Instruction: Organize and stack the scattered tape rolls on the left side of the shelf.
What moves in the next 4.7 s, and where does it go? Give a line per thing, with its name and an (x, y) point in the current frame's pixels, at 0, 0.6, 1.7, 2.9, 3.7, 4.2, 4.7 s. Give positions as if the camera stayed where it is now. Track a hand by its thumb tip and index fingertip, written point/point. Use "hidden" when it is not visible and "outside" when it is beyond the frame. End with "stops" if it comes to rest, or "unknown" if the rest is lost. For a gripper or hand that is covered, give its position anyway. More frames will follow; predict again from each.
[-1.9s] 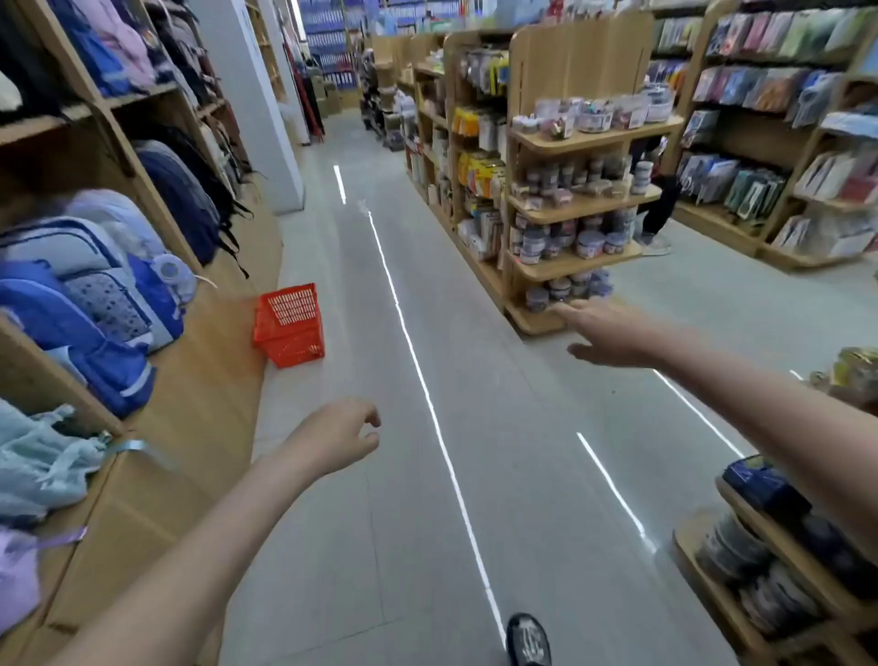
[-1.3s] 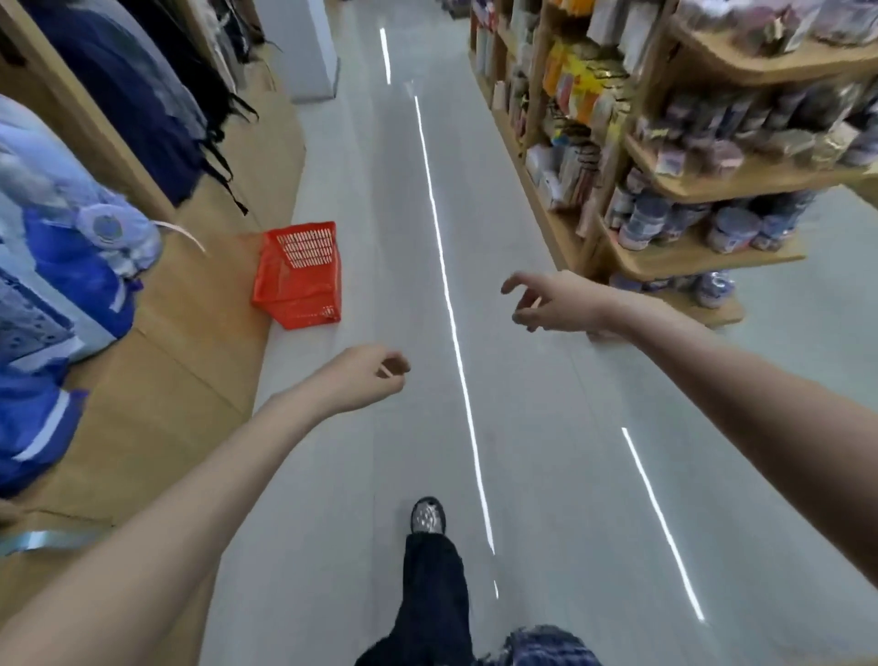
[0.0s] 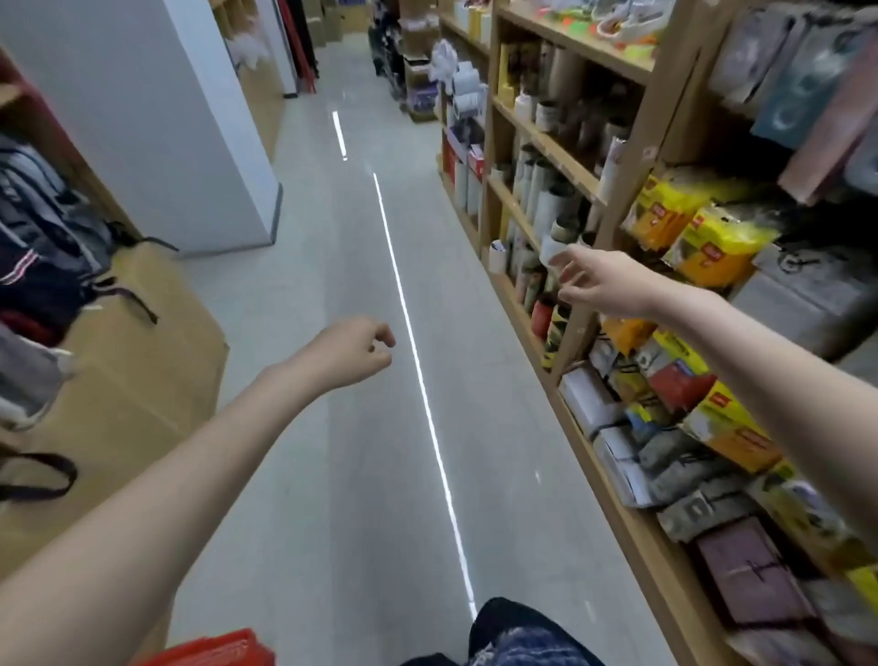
stack of white tape rolls: hidden hidden (548, 4) (548, 4) (545, 1) outside outside
left hand: (388, 345)/(395, 339) (403, 111)/(406, 116) outside (523, 3)/outside outside stops
right hand: (555, 288)/(547, 263) (505, 47)/(509, 41) outside outside (533, 2)/outside (531, 1)/outside outside

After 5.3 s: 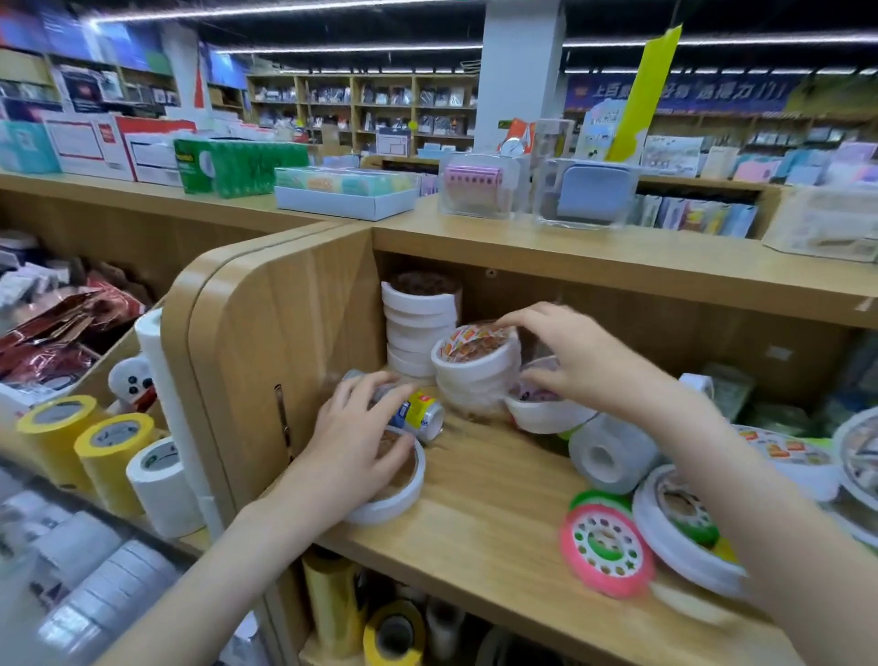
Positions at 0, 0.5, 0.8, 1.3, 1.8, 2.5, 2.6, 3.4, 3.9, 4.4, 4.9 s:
wide white tape roll: (546, 400) (581, 357) (512, 319) (500, 317) (482, 341) stops
wrapped pack of small clear tapes: (401, 405) (401, 405) (401, 405) (401, 405) (401, 405) (402, 408) (438, 425) (646, 368) (637, 373) stops
bunch of thin white tape rolls: (700, 533) (700, 533) (700, 533) (700, 533) (700, 533) (700, 533) (700, 533) (700, 533) (711, 528) outside outside
single white tape ring: (377, 478) (377, 478) (377, 478) (377, 478) (375, 474) (341, 453) (341, 453) (360, 432) stops
left hand: (415, 429)/(416, 389) (447, 425)/(468, 385) (442, 413)/(453, 367) (401, 427)/(420, 389) (405, 480)/(413, 422) (356, 481)/(359, 413) (353, 478)/(357, 404) (547, 457)/(570, 395) (589, 538)/(582, 452) (624, 497)/(640, 456) (757, 510)/(744, 367)
right hand: (517, 368)/(494, 317) (586, 391)/(593, 368) (515, 368)/(528, 341) (506, 383)/(518, 321) (574, 403)/(572, 367) (442, 443)/(437, 420) (478, 475)/(471, 438) (697, 403)/(685, 378) (707, 587)/(697, 554) outside outside

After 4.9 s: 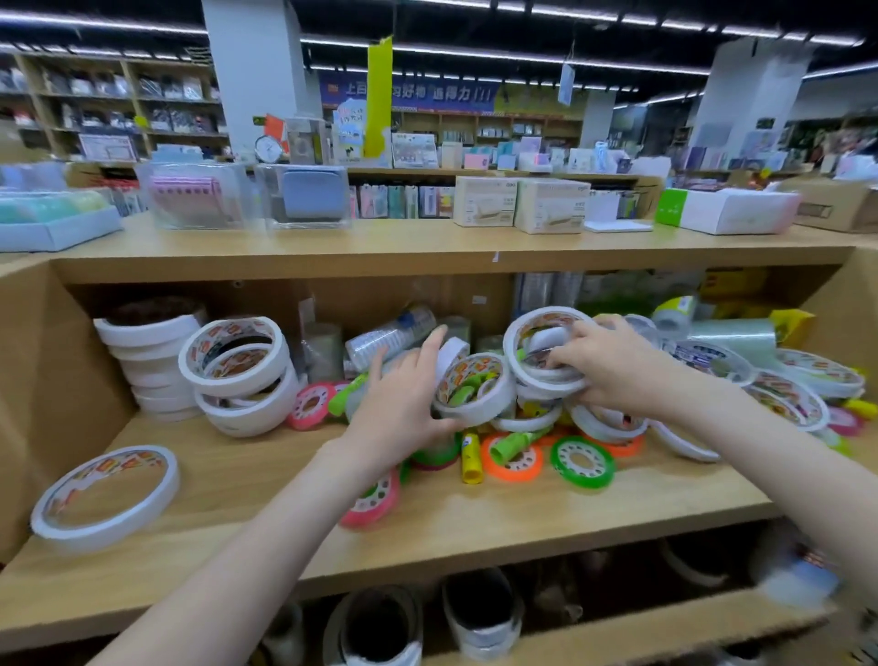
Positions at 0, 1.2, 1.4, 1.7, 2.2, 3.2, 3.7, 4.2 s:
bunch of thin white tape rolls: (550, 350) (493, 355) (418, 348) (363, 361) (69, 366) (129, 423) stops
pair of white tape rolls: (469, 386) (306, 383) (212, 471) stops
left hand: (471, 415)/(443, 318) (309, 426)/(313, 362) (221, 508)/(253, 437) (187, 528)/(231, 454) (90, 536)/(13, 472) (298, 489)/(307, 439) (385, 511)/(389, 460) (410, 467)/(399, 430)
right hand: (567, 381)/(546, 364) (522, 408)/(497, 388) (453, 405)/(418, 383) (377, 413)/(358, 401) (134, 420)/(82, 405) (488, 483)/(487, 443) (514, 471)/(505, 428) (506, 398)/(531, 416)

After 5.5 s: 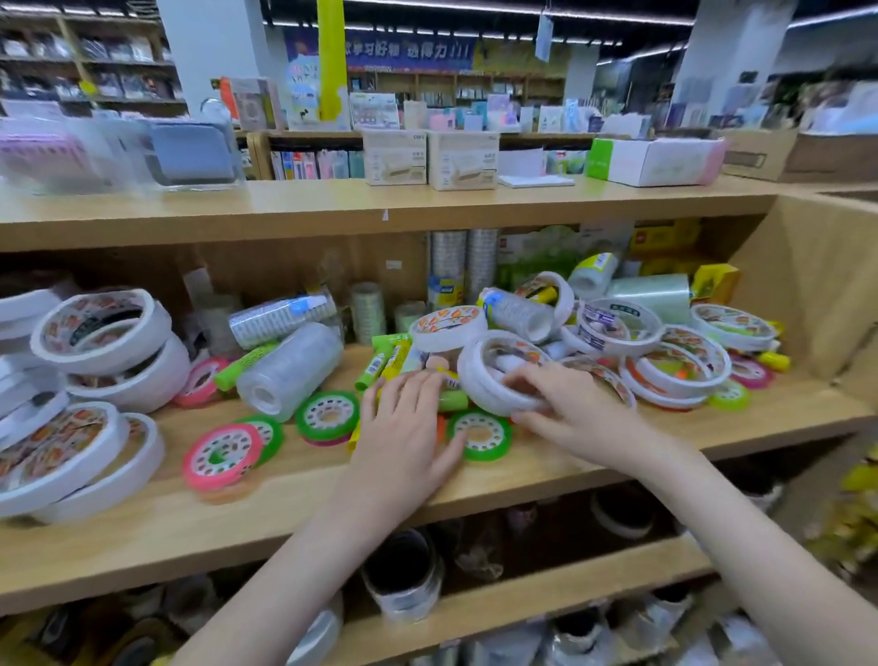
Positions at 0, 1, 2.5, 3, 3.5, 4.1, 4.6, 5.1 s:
small bunch of white tape rolls: (505, 373) (600, 383) (417, 385) (247, 350) (54, 291) outside outside outside
white tape roll with orange core: (447, 328) (445, 327) (260, 361) (24, 349) outside outside stops
left hand: (464, 429)/(440, 387) (441, 354)/(440, 321) (272, 412)/(265, 394) (17, 423)/(5, 391) outside outside outside outside
right hand: (507, 412)/(499, 391) (600, 413)/(597, 403) (450, 421)/(441, 410) (285, 394)/(258, 376) (71, 332)/(53, 311) outside outside (212, 327)/(197, 302)

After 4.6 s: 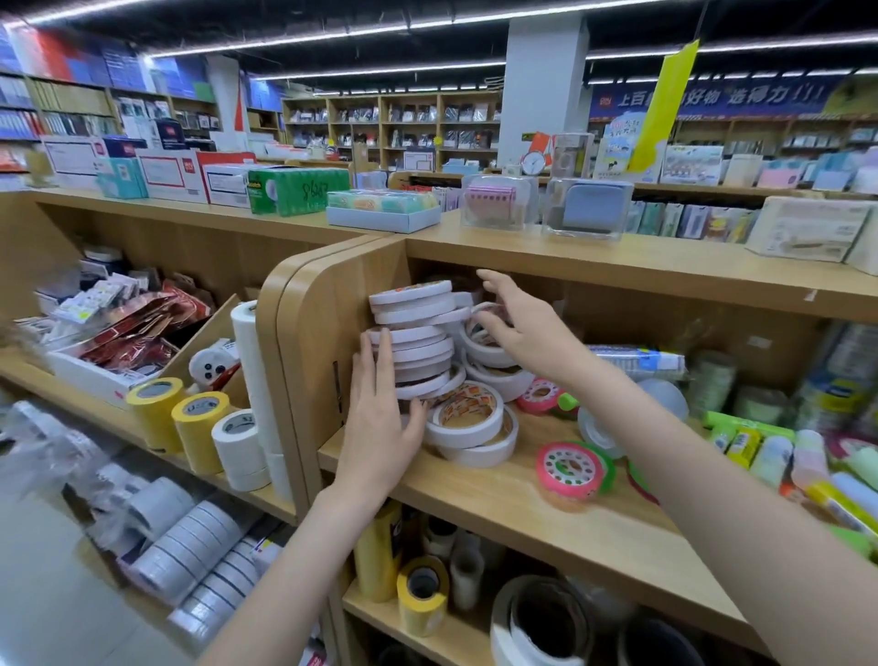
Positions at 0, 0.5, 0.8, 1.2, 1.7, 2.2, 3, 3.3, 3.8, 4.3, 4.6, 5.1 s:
bunch of white and purple-print tape rolls: hidden hidden hidden hidden outside outside outside outside outside outside outside (494, 382)
left hand: (424, 390)/(386, 322) (423, 404)/(390, 337) (536, 454)/(527, 386) (829, 542)/(836, 469) outside outside outside outside outside outside (714, 479)/(699, 430) (497, 454)/(398, 369)
right hand: (477, 307)/(477, 262) (599, 361)/(589, 336) (748, 446)/(733, 415) outside outside outside outside outside outside outside (863, 431)/(865, 419) (494, 437)/(483, 392)

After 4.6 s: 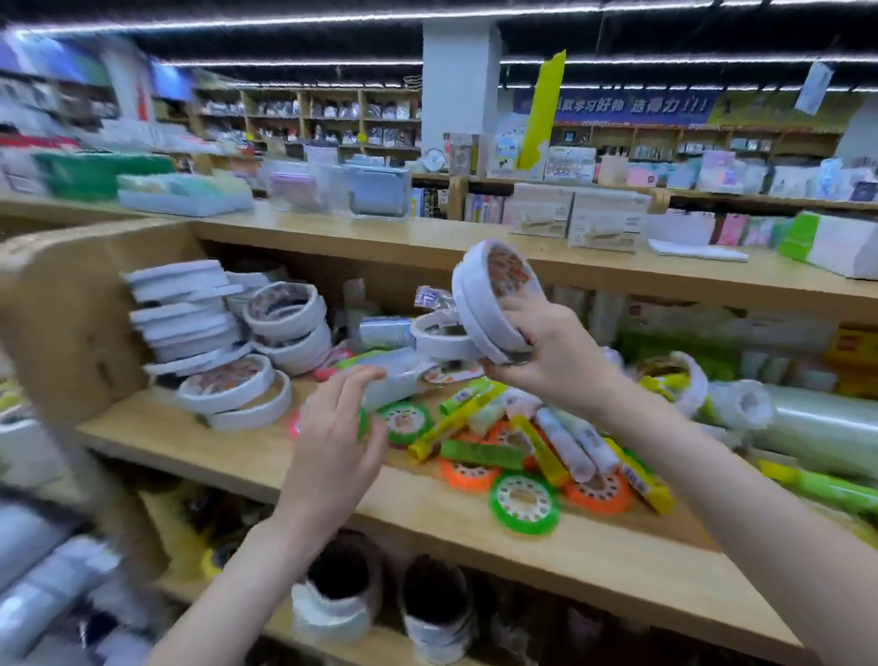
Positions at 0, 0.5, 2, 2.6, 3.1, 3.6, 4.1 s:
bunch of white and purple-print tape rolls: (483, 309) (226, 347) (238, 338) hidden hidden hidden hidden
thin white tape roll: (672, 384) hidden (660, 385) (791, 359) (830, 445) (789, 441) (743, 458)
thin white tape roll: (690, 426) (690, 426) (690, 426) (690, 426) (691, 425) (688, 395) (686, 386)
left hand: (378, 411)/(385, 375) (226, 413)/(133, 341) (524, 397)/(532, 361) (662, 431)/(646, 407) (689, 426)/(670, 409) (677, 400)/(661, 391) (666, 358)/(655, 359)
right hand: (482, 361)/(491, 353) (243, 400)/(244, 361) (682, 471)/(688, 423) (808, 408)/(820, 392) (836, 508)/(867, 486) (791, 508)/(797, 488) (759, 520)/(768, 499)

